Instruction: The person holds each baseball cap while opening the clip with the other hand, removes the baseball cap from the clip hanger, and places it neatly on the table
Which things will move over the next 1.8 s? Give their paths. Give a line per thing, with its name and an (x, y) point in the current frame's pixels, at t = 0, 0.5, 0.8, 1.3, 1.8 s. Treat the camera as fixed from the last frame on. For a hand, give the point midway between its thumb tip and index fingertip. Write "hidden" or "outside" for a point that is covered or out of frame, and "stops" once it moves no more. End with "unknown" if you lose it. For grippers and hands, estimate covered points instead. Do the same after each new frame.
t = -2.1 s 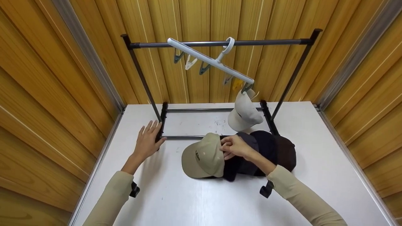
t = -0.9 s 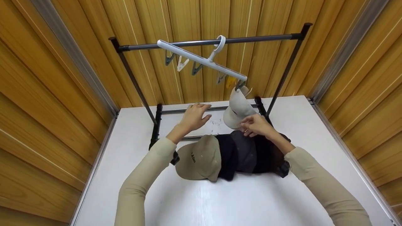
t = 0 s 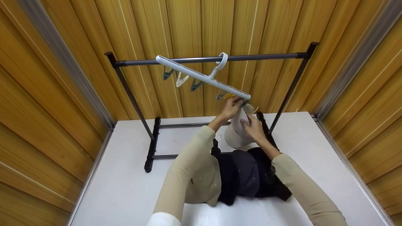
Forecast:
white baseball cap: (239, 129) (237, 130) (235, 131) (231, 133) (234, 130)
right hand: (246, 119) (246, 121) (245, 122) (240, 123) (238, 123)

